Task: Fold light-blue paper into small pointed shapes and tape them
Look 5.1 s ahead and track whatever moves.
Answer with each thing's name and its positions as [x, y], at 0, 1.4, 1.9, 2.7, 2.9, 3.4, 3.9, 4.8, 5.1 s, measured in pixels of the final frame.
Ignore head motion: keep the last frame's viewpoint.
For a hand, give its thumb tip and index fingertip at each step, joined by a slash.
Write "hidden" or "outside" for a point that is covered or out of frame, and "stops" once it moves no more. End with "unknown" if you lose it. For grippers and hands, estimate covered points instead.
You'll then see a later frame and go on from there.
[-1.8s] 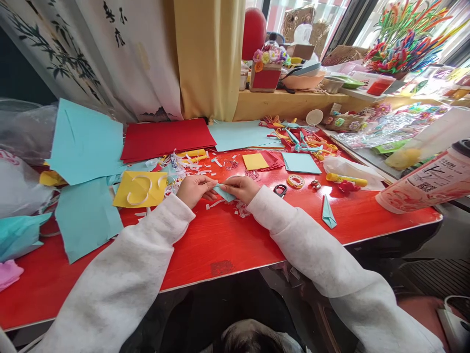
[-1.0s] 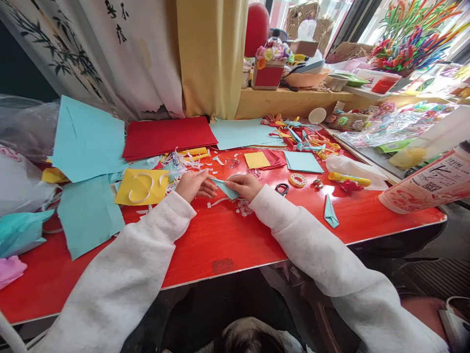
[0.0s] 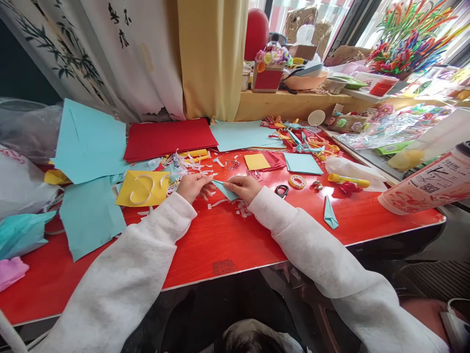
folded light-blue paper: [225, 191] [224, 190] [223, 176] [224, 176] [225, 177] [228, 174] [229, 177] stops
left hand: [215, 176]/[213, 184] [220, 180]/[216, 181] [225, 180]/[221, 169] [227, 187]/[226, 168] [225, 182]/[225, 169] [225, 183]/[223, 181] [220, 181]/[220, 184] [229, 184]/[222, 191] [233, 187]/[223, 190]
right hand: [223, 183]/[225, 191] [223, 181]/[225, 188] [222, 183]/[227, 182] [226, 176]/[227, 180] [226, 175]/[230, 182] [228, 173]/[225, 184] [224, 177]/[221, 186] [226, 173]/[229, 189] [228, 172]/[231, 187]

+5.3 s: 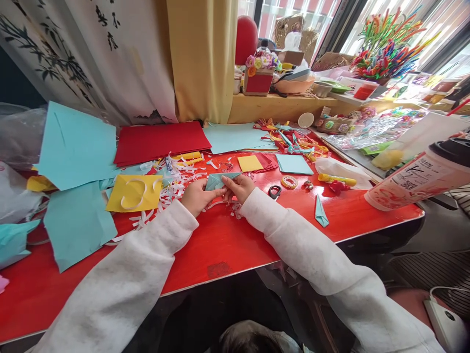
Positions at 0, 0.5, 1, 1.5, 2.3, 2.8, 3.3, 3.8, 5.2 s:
folded light-blue paper: [219, 180] [219, 181] [222, 178] [226, 174] [222, 175] [218, 179] [216, 182] [216, 180] [216, 187]
left hand: [228, 191]/[216, 194] [228, 190]/[220, 192] [226, 189]/[223, 185] [218, 186]/[215, 177] [216, 183]/[212, 181] [219, 185]/[213, 187] [217, 181]/[215, 177] [220, 183]/[218, 173] [218, 183]/[218, 184]
right hand: [221, 175]/[224, 189] [221, 175]/[224, 192] [224, 173]/[226, 189] [229, 168]/[229, 184] [226, 170]/[226, 186] [223, 177]/[223, 176] [221, 181]/[221, 179] [226, 177]/[223, 174] [222, 185]/[223, 187]

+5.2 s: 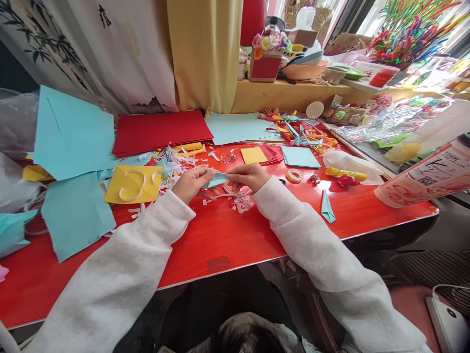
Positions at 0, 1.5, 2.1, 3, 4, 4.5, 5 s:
folded light-blue paper: [217, 179] [215, 183] [218, 181] [210, 184] [206, 171] [209, 172] [212, 168]
left hand: [220, 175]/[220, 176] [219, 184]/[219, 177] [222, 182]/[223, 176] [215, 177]/[211, 176] [217, 173]/[212, 182] [218, 171]/[215, 178] [217, 170]/[217, 176]
right hand: [224, 178]/[224, 179] [226, 180]/[223, 177] [222, 179]/[223, 184] [216, 192]/[217, 198] [215, 193]/[215, 197] [212, 194]/[216, 201] [215, 186]/[217, 191]

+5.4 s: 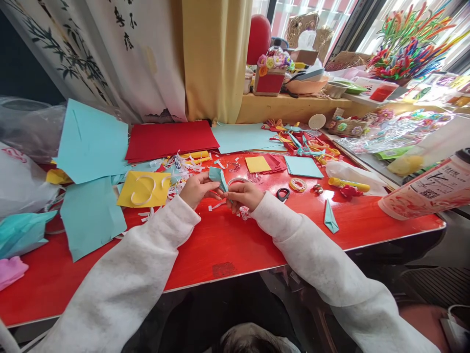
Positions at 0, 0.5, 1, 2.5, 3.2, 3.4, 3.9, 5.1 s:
folded light-blue paper: [219, 178] [219, 184] [226, 187] [227, 181] [225, 182] [225, 183] [227, 180] [222, 189]
left hand: [225, 182]/[223, 180] [221, 178]/[216, 177] [228, 184]/[229, 183] [228, 186]/[232, 182] [231, 188]/[231, 184] [231, 188]/[229, 185] [231, 194]/[223, 197] [227, 185]/[221, 187]
right hand: [221, 195]/[225, 201] [227, 182]/[227, 186] [228, 183]/[227, 182] [227, 191]/[222, 179] [226, 193]/[219, 179] [225, 192]/[219, 179] [228, 189]/[222, 179] [223, 197]/[221, 197]

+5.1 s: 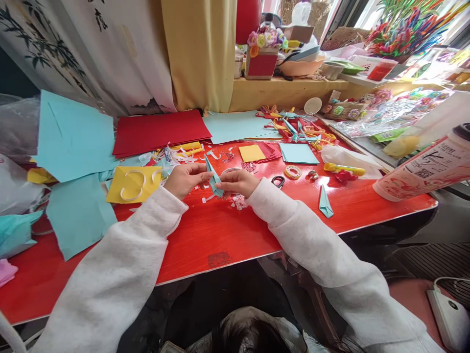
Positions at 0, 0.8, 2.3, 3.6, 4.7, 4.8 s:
folded light-blue paper: [214, 179] [218, 188] [222, 193] [218, 188] [218, 193] [218, 194]
right hand: [214, 188]/[213, 188] [214, 193]/[217, 197] [214, 195]/[215, 198] [214, 197]/[212, 196] stops

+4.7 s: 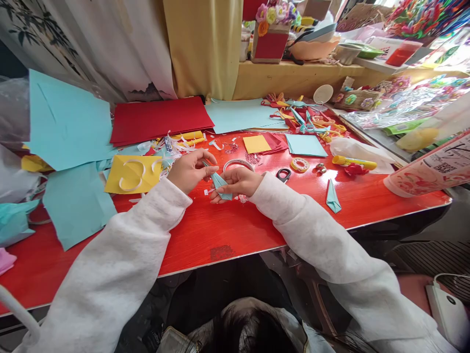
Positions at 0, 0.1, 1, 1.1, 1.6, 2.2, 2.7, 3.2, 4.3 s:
folded light-blue paper: [221, 185] [221, 186] [229, 163] [229, 163] [228, 160] [231, 162] [226, 160] [223, 165] [223, 168]
left hand: [218, 169]/[215, 165] [219, 169]/[215, 165] [226, 171]/[224, 172] [227, 171]/[224, 173] [226, 172]/[223, 174] [226, 173]/[224, 175] [222, 168]/[219, 170] [224, 168]/[219, 168] [222, 161]/[220, 159]
right hand: [217, 191]/[213, 189] [217, 192]/[212, 189] [226, 165]/[221, 159] [226, 165]/[221, 159] [224, 165]/[221, 166] [225, 166]/[226, 169] [223, 167]/[225, 169] [221, 175]/[222, 177] [224, 161]/[222, 164]

